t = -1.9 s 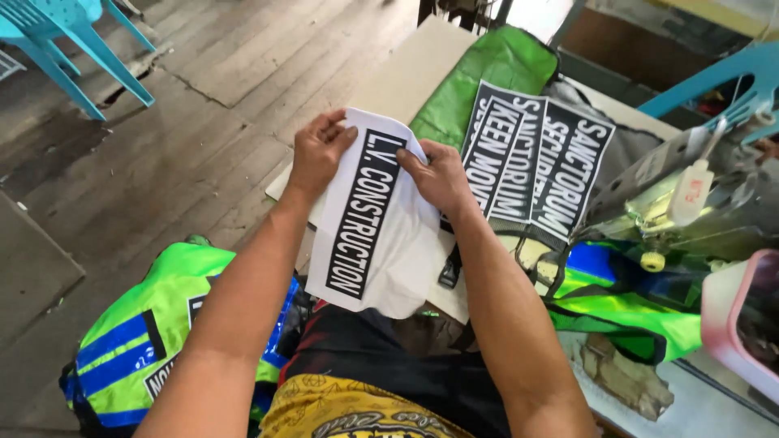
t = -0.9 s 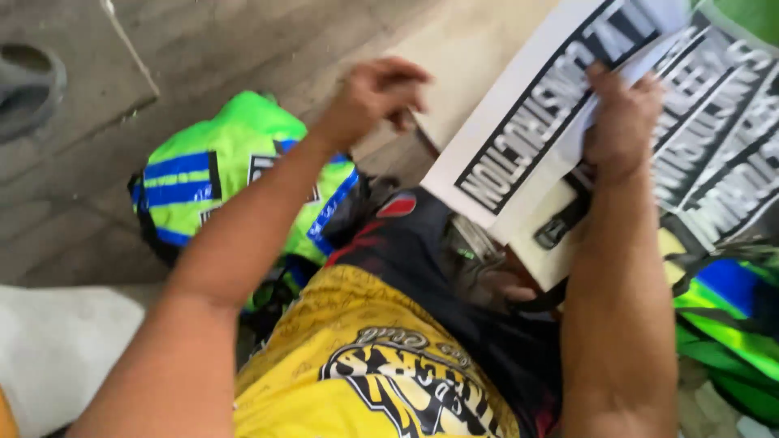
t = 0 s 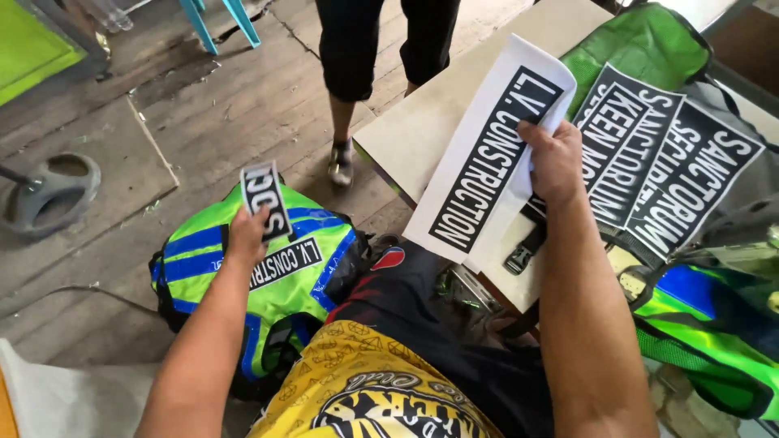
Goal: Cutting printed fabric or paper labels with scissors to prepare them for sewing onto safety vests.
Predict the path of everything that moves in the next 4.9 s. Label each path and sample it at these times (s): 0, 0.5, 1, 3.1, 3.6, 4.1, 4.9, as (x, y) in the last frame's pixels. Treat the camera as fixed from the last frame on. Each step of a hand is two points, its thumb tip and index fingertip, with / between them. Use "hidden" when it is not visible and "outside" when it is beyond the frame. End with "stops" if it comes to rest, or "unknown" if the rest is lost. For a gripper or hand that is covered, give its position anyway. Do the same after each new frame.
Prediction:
white fabric printed L.V. CONSTRUCTION: (493, 156) (493, 152) (504, 148) hidden hidden outside (436, 199)
black name labels with SDCI on top: (265, 201) (294, 157) (253, 207) (471, 123) (479, 112) (478, 117) (481, 99)
left hand: (272, 203)/(269, 199) (295, 173)/(292, 157) (249, 217)/(243, 217) (456, 112)/(453, 111) (468, 89)/(464, 98) (465, 94)/(470, 88) (463, 92)/(459, 92)

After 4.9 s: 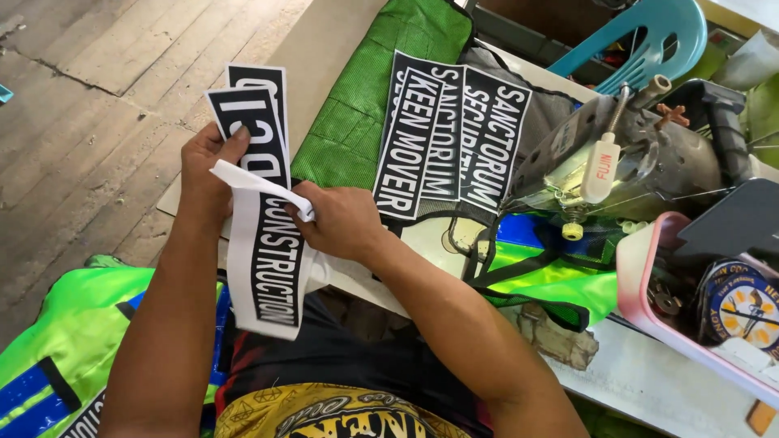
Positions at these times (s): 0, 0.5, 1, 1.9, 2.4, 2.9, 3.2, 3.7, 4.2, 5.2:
white fabric printed L.V. CONSTRUCTION: (270, 249) (263, 252) (270, 250) (270, 289) (268, 290) (271, 287) (268, 288) (266, 287) (271, 290) (274, 291)
black name labels with SDCI on top: (256, 146) (259, 157) (258, 157) (262, 147) (259, 151) (250, 142) (255, 149) (264, 178) (272, 198) (249, 180)
left hand: (251, 128)/(249, 126) (249, 128)/(248, 129) (243, 125)/(245, 128) (242, 101)/(250, 91) (236, 102)/(245, 93) (222, 93)/(236, 84) (228, 99)/(236, 92) (258, 111)/(258, 107) (271, 130)/(268, 125) (258, 138)/(248, 112)
right hand: (295, 214)/(298, 198) (285, 230)/(288, 226) (284, 225)/(292, 224) (277, 271)/(276, 260) (274, 271)/(280, 261) (274, 272)/(283, 260) (275, 274)/(283, 261) (274, 273)/(273, 255) (277, 275)/(265, 255) (272, 274)/(288, 264)

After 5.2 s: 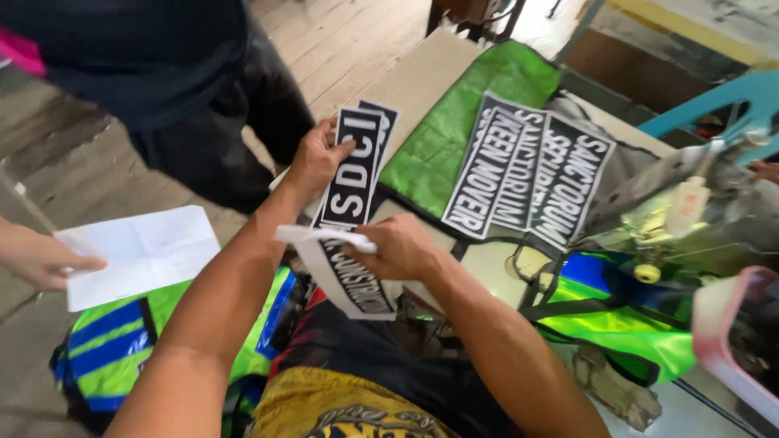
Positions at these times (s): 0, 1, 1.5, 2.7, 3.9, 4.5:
white fabric printed L.V. CONSTRUCTION: (347, 270) (337, 249) (367, 302) (279, 225) (325, 227) (326, 251)
black name labels with SDCI on top: (353, 170) (162, 399) hidden (159, 430) stops
left hand: (358, 143)/(355, 121) (223, 341)/(214, 313) (352, 341)/(359, 307) (257, 194)/(266, 174) (298, 242)/(326, 250) (307, 262)/(325, 266)
right hand: (349, 254)/(363, 250) (343, 243)/(366, 250) (418, 324)/(421, 328) (336, 251)/(330, 212) (374, 246)/(376, 215) (334, 224)/(315, 200)

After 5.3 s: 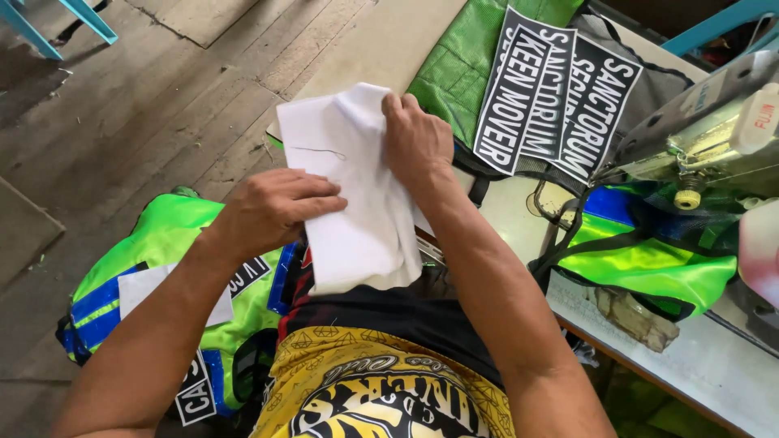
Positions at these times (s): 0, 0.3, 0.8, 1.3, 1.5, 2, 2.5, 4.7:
white fabric printed L.V. CONSTRUCTION: (351, 189) (341, 175) (306, 135) (322, 155) (339, 160) (333, 160) (329, 150) (327, 147)
left hand: (324, 210)/(342, 206) (313, 204)/(339, 204) (298, 145)/(300, 120) (283, 129)/(259, 109) (306, 161)/(281, 150) (327, 169)/(315, 164) (321, 166)/(304, 149) (309, 153)/(302, 130)
right hand: (394, 127)/(389, 115) (398, 138)/(383, 124) (395, 145)/(366, 131) (356, 158)/(342, 137) (364, 160)/(350, 142) (365, 173)/(351, 147) (364, 171)/(360, 129) outside

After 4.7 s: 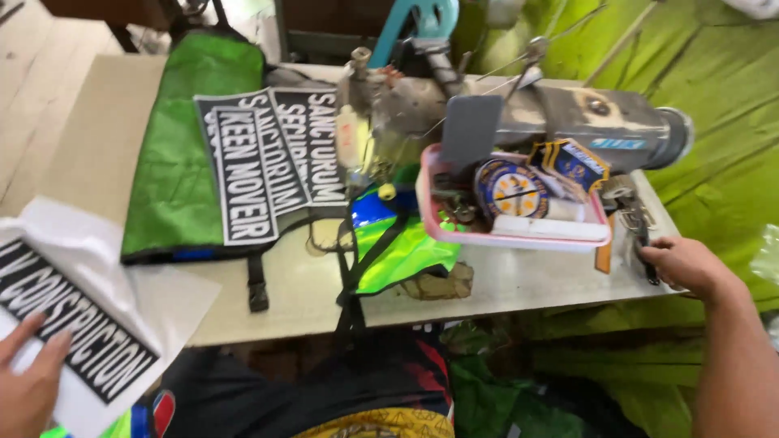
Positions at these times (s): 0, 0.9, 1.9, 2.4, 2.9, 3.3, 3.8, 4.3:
white fabric printed L.V. CONSTRUCTION: (85, 310) (51, 308) (84, 300) (87, 294) (135, 265) (131, 273) (128, 284) (112, 296)
large black scissors: (641, 237) (609, 324) (186, 354) (175, 377) (267, 325) (244, 374) (278, 362) (279, 386)
left hand: (64, 331)/(42, 312) (45, 318)/(37, 300) (81, 322)/(76, 304) (80, 317)/(61, 300) (111, 315)/(86, 293) (148, 337)/(112, 317) (223, 231)/(210, 189) (139, 243)/(133, 211)
right hand: (644, 252)/(641, 260) (579, 394)/(580, 400) (267, 360)/(253, 381) (273, 394)/(265, 409) (333, 338)/(317, 359) (329, 386)/(320, 404) (352, 379)/(346, 393) (357, 397)/(359, 414)

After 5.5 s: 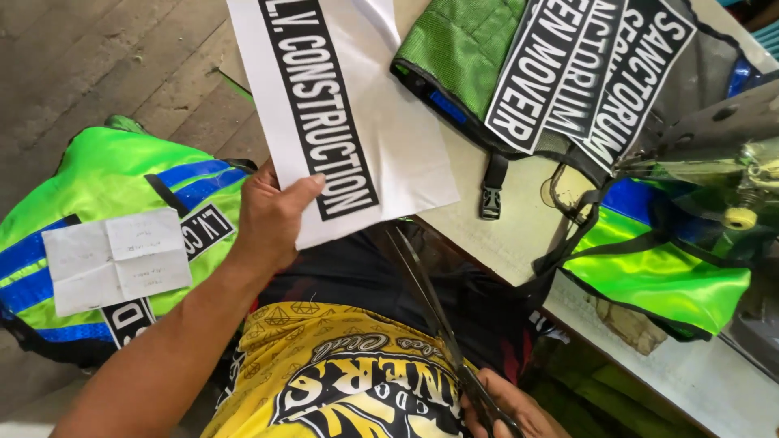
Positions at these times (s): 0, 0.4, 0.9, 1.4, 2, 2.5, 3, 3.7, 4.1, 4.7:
white fabric printed L.V. CONSTRUCTION: (338, 107) (343, 119) (336, 127) (336, 134) (337, 133) (339, 134) (337, 136) (331, 137) stops
large black scissors: (448, 341) (449, 326) (442, 303) (441, 299) (438, 290) (435, 286) (436, 285) (433, 287) (428, 286) (426, 283)
left hand: (323, 178)/(326, 156) (349, 197)/(348, 182) (337, 202)/(340, 177) (346, 214)/(351, 189) (332, 205)/(338, 180) (333, 206)/(341, 182) (331, 206)/(337, 182) (326, 206)/(335, 184) stops
right hand: (492, 418)/(457, 408) (489, 404)/(458, 391) (471, 376)/(448, 370) (464, 367)/(446, 364) (464, 364)/(445, 356) (458, 360)/(442, 352) (453, 351)/(445, 356) (455, 351)/(440, 358) (445, 352)/(435, 350) (443, 345)/(434, 350)

